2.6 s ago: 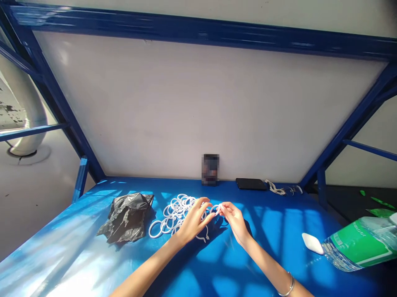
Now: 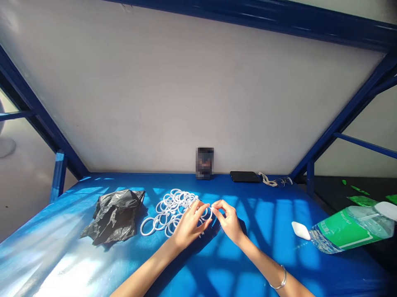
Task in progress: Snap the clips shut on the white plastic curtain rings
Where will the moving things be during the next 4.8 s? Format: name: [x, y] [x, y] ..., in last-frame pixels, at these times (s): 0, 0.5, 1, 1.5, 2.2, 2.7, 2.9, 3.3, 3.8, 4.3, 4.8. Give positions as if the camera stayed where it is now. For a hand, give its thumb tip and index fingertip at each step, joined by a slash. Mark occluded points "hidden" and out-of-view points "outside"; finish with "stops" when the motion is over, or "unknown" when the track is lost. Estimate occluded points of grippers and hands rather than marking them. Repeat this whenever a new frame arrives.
white plastic curtain ring: [205, 213] [221, 201] [227, 200] [229, 200] stops
white plastic curtain ring: hidden hidden hidden [193, 208] [203, 227] [207, 215] [208, 215] [205, 214] [206, 213] [206, 217] [210, 205]
left hand: [209, 218]/[212, 205] [199, 210]/[197, 208] [195, 205]/[197, 206] [202, 202]/[200, 211] [203, 206]/[206, 229] [215, 223]/[212, 211] [213, 217]/[213, 218] [205, 205]/[207, 223] [213, 221]/[210, 208] [212, 223]/[209, 213] [208, 216]/[205, 199]
right hand: [213, 208]/[214, 212] [225, 195]/[225, 199] [235, 197]/[234, 198] [218, 207]/[214, 201] [207, 219]/[203, 218] [213, 208]/[215, 213] [214, 208]/[214, 212] [211, 213]/[208, 210] [213, 209]/[210, 208] [213, 211]/[214, 215] [218, 203]/[217, 205]

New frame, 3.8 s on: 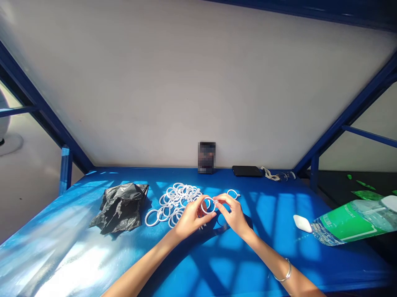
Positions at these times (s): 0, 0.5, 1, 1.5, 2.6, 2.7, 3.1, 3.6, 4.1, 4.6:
white plastic curtain ring: [208, 205] [208, 209] [212, 198] [231, 192] [227, 194] stops
white plastic curtain ring: hidden hidden hidden hidden [207, 206] [208, 206] [208, 208] [209, 210] [225, 188] [233, 192]
left hand: [216, 213]/[212, 201] [214, 215]/[211, 206] [210, 208]/[207, 193] [191, 196]/[194, 197] [214, 211]/[212, 201] [214, 213]/[212, 198] [216, 216]/[213, 201] [217, 218]/[213, 209] [194, 198]/[191, 191] [195, 195]/[195, 196]
right hand: [215, 202]/[212, 201] [215, 204]/[216, 207] [220, 196]/[219, 198] [237, 190]/[236, 191] [214, 205]/[211, 204] [214, 204]/[212, 204] [214, 204]/[212, 204] [214, 204]/[215, 209] [231, 186]/[229, 187] [239, 188]/[237, 189]

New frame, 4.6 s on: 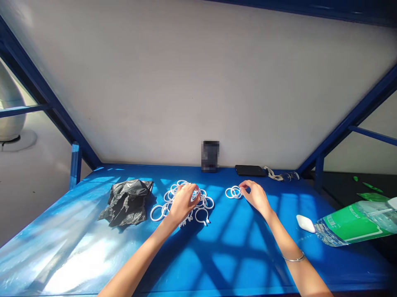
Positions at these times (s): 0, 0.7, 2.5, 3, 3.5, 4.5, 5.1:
white plastic curtain ring: hidden [209, 207] [232, 189] [234, 192] hidden hidden hidden
white plastic curtain ring: hidden hidden hidden hidden hidden [212, 206] [203, 199]
left hand: [199, 192]/[198, 193] [216, 204]/[217, 205] [210, 238]/[220, 221] unknown
right hand: [242, 186]/[240, 188] [214, 204]/[215, 205] [235, 185]/[235, 187] [231, 192]/[228, 192] unknown

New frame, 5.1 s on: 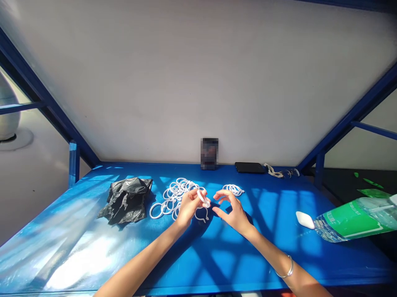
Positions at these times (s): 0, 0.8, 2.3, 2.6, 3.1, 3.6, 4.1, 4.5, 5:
white plastic curtain ring: [202, 196] [212, 196] [215, 195] [231, 188] [234, 189] hidden hidden hidden hidden
white plastic curtain ring: hidden hidden hidden hidden hidden [191, 186] [210, 199] stops
left hand: [209, 191]/[207, 196] [219, 202]/[215, 188] [214, 202]/[211, 185] [184, 189]/[187, 186] [184, 190]/[185, 190] [195, 180]/[191, 186] [210, 191]/[208, 199] [216, 201]/[214, 205] [213, 194]/[214, 202]
right hand: [214, 206]/[215, 195] [222, 198]/[220, 198] [224, 194]/[223, 195] [235, 182]/[234, 184] [239, 185]/[238, 187] [229, 187]/[228, 189] [216, 200]/[215, 197] [219, 197]/[217, 196] [218, 201]/[215, 196]

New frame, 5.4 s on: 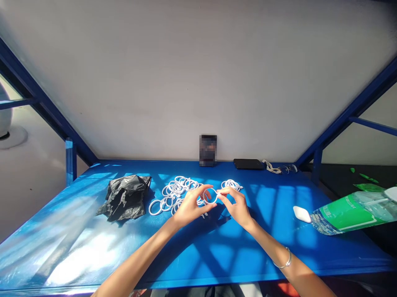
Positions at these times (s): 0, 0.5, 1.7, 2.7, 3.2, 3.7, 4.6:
white plastic curtain ring: [210, 196] [211, 199] [234, 185] hidden hidden hidden hidden
white plastic curtain ring: hidden hidden hidden [209, 194] [212, 197] [212, 198] [239, 196]
left hand: [217, 203]/[214, 188] [217, 206]/[214, 193] [186, 186]/[190, 186] [212, 201]/[214, 186] [216, 203]/[217, 190] [216, 204]/[216, 192] [198, 190]/[199, 193]
right hand: [219, 195]/[217, 196] [219, 196]/[220, 201] [240, 182]/[238, 183] [217, 195]/[214, 193] [220, 194]/[219, 197] [219, 194]/[218, 196] [239, 188]/[236, 190]

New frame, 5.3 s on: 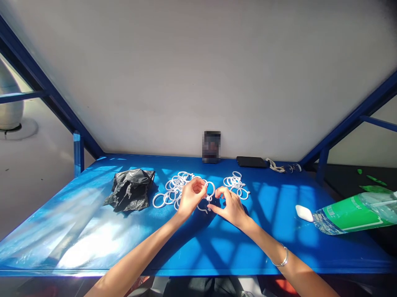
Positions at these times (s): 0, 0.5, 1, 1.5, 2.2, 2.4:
left hand: [210, 185]/[205, 186] [213, 190]/[212, 184] [217, 192]/[216, 189] [217, 196]/[216, 182] [220, 199]/[217, 187] [220, 199]/[217, 188]
right hand: [209, 203]/[216, 197] [219, 192]/[217, 191] [216, 195]/[212, 191] [222, 189]/[218, 188] [222, 190]/[220, 192] [222, 190]/[221, 193]

